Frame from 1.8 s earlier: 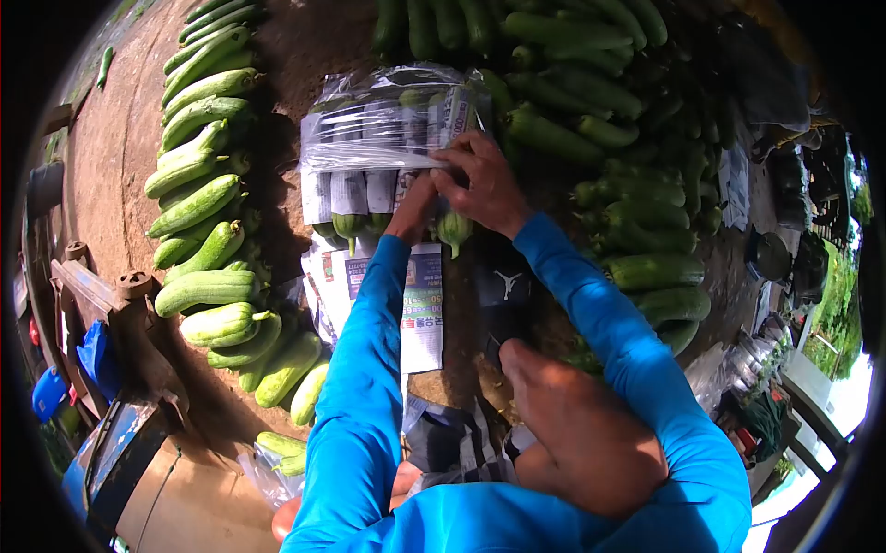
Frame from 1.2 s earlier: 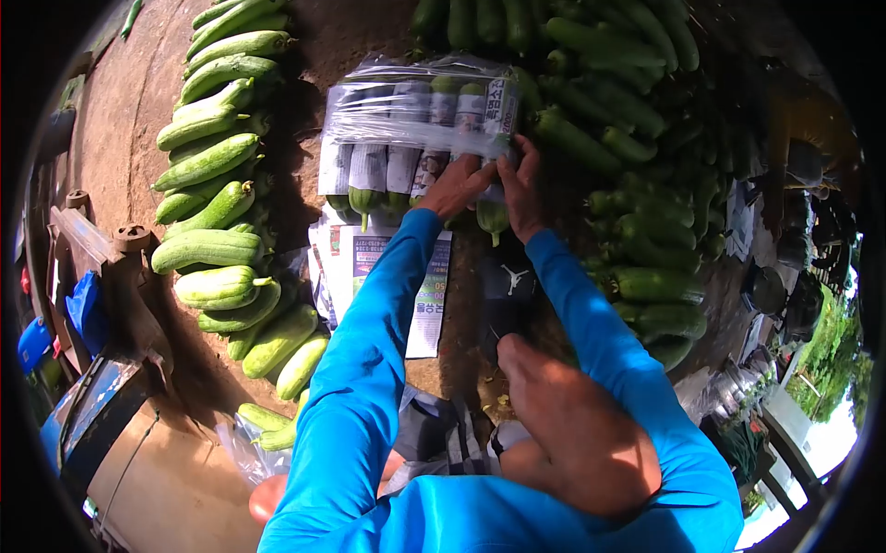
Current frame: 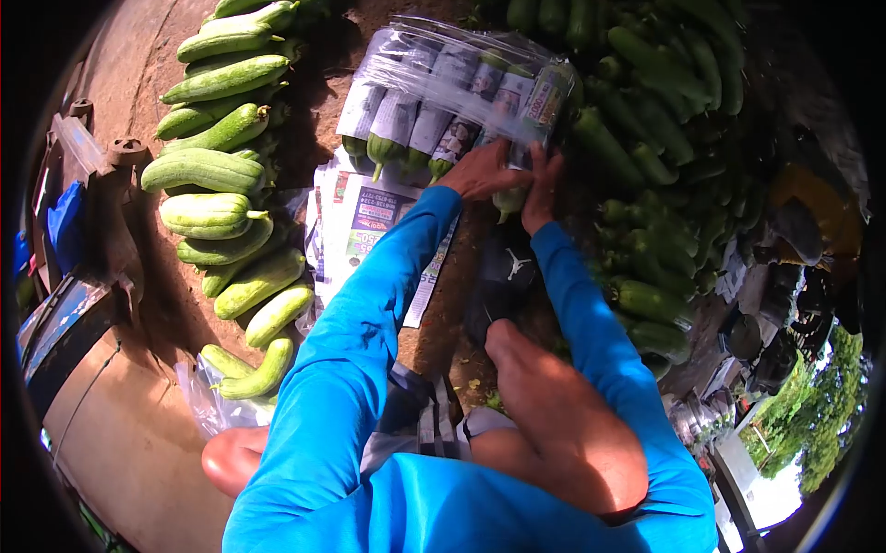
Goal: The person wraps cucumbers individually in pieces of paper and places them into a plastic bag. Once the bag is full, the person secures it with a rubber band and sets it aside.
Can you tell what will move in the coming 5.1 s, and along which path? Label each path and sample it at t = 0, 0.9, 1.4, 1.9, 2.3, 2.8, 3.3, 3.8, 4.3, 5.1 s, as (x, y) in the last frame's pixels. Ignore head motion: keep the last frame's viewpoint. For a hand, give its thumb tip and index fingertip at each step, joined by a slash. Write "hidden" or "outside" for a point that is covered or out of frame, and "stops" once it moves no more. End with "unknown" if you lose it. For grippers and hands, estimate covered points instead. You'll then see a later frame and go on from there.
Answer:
curved light green cucumber: (266, 373) (266, 373) (266, 373) (266, 373) (266, 373) (266, 373) (266, 373) (266, 373) (227, 385) (398, 315)
newspaper sheet with purple and green advert: (381, 235) (381, 235) (381, 235) (381, 235) (381, 235) (381, 235) (381, 235) (388, 244) (394, 252) (396, 259)
newspaper-wrapped cucumber: (523, 159) (528, 146) (497, 175) stops
clear plastic bag: (468, 86) (442, 80) (440, 115) stops
left hand: (527, 174)/(506, 151) (530, 171)/(512, 147) (414, 293)/(419, 276) (303, 388)/(295, 378) (196, 294)/(177, 265) (207, 253)/(180, 213) (232, 379)/(221, 354) (259, 410)/(242, 380) (229, 409)/(205, 370) (374, 340)/(377, 305)
right hand: (537, 139)/(542, 136) (532, 153)/(548, 140) (531, 129)/(536, 135) (536, 116)/(561, 116) (459, 185)/(468, 150) (412, 241)/(414, 219) (349, 320)/(355, 283) unknown

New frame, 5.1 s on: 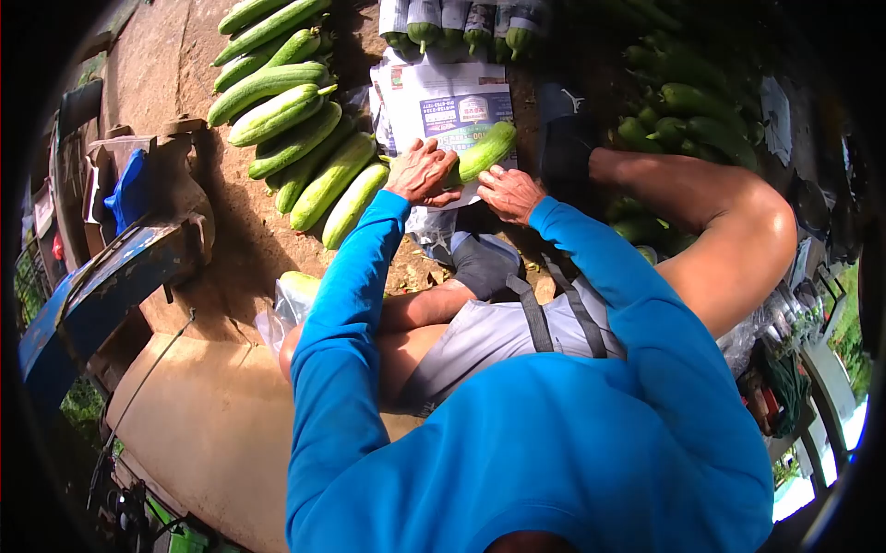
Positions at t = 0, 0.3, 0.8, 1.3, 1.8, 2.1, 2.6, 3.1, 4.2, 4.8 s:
curved light green cucumber: (473, 158) (482, 164) (466, 171) (460, 156) (462, 178) (463, 182) (461, 182) (448, 157) (462, 103) (503, 90)
newspaper sheet with purple and green advert: (460, 124) (462, 131) (465, 137) (460, 135) (463, 143) (463, 145) (462, 144) (461, 135) (462, 99) (523, 94)
left hand: (455, 190)/(451, 154) (457, 192)/(463, 155) (451, 154)/(446, 133) (462, 177)/(455, 147) (437, 216)/(442, 189) (441, 219)/(442, 194) (445, 214)/(435, 195) (474, 205)/(470, 155) (449, 130)/(439, 87) (471, 118)/(457, 57)
right hand: (499, 206)/(484, 191) (493, 206)/(490, 196) (488, 178)/(493, 170) (483, 151)/(494, 147) (482, 190)/(492, 179) (481, 203)/(489, 184) (481, 194)/(484, 182) (478, 151)/(482, 143) (475, 115)/(479, 89) (482, 61)/(464, 110)

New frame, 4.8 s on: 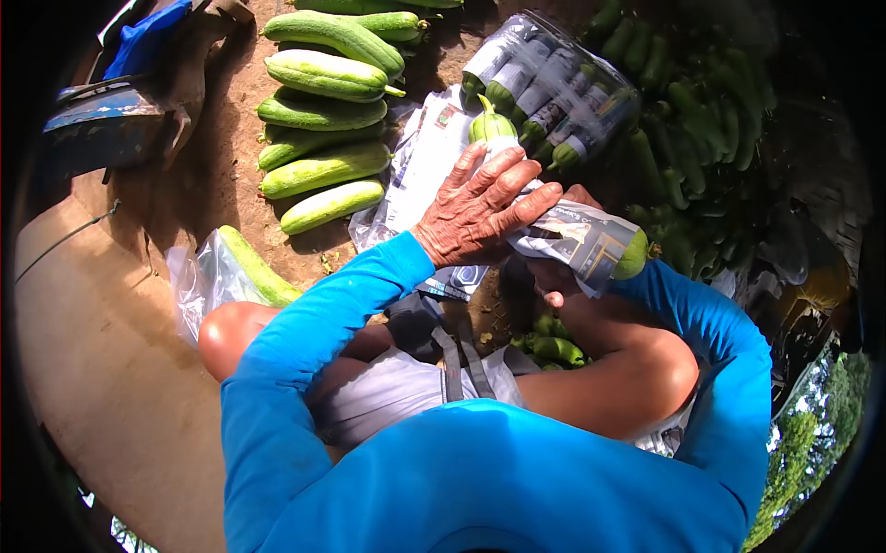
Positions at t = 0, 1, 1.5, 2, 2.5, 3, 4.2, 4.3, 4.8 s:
curved light green cucumber: (554, 221) (511, 170) (495, 153) (522, 122) (560, 114) (564, 125) stops
newspaper sheet with purple and green advert: (561, 228) (514, 156) (500, 145) (524, 119) (562, 110) (570, 121) (579, 110) stops
left hand: (513, 223)/(554, 184) (487, 151)/(538, 168) (518, 186)/(493, 134) (532, 155)/(502, 123) (574, 130)/(554, 106) (598, 120)/(582, 117) (362, 161)/(373, 164) (367, 162)/(376, 166) (355, 278)/(345, 266)
right hand: (560, 192)/(520, 221) (555, 105)/(513, 111) (513, 105)/(503, 107) (568, 102)/(589, 87) (583, 107)/(591, 99) (610, 115)/(631, 117) (580, 104)/(585, 81) (561, 98)/(562, 70) (335, 100)/(354, 55)

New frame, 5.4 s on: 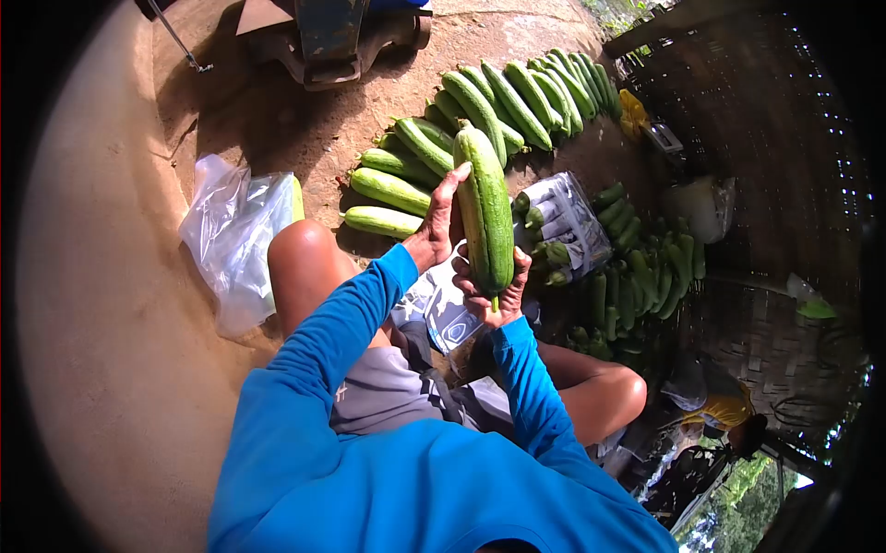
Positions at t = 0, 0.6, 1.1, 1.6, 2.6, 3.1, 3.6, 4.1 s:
thick pale green cucumber: (485, 207) (457, 222) (456, 226) (430, 211) (444, 229) (469, 244) (491, 284) (482, 301)
newspaper sheet with dark blue advert: (450, 307) (450, 307) (465, 299) (453, 295) (462, 270) stops
left hand: (464, 159)/(491, 175) (424, 173)/(464, 179) (437, 175)/(500, 198) (421, 169)/(454, 177) (453, 187)/(471, 202) (490, 213)/(489, 219) (500, 301)/(498, 277) (483, 317)/(493, 295)
right hand: (523, 243)/(465, 239) (514, 302)/(471, 311) (442, 323)/(445, 322) (431, 332)/(451, 316) (458, 295)/(464, 285) (450, 295)/(453, 281) (444, 321)/(454, 302) (444, 319)/(450, 321)

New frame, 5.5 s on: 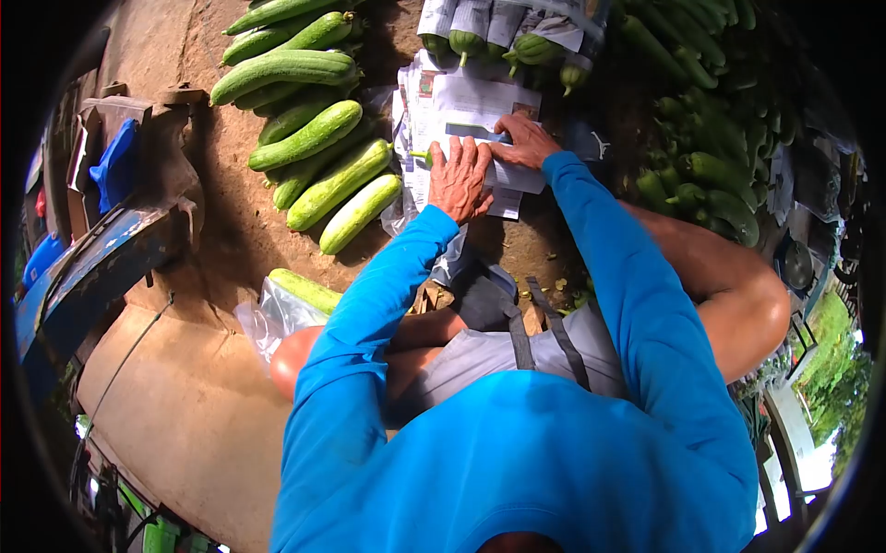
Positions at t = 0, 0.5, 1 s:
thick pale green cucumber: (482, 156) (495, 129) (501, 162)
newspaper sheet with dark blue advert: (485, 131) (492, 115) (501, 148)
left hand: (488, 188)/(482, 139) (494, 155)/(479, 116) (482, 176)/(490, 125)
right hand: (490, 146)/(498, 136) (508, 173)/(510, 123) (493, 143)/(493, 151)

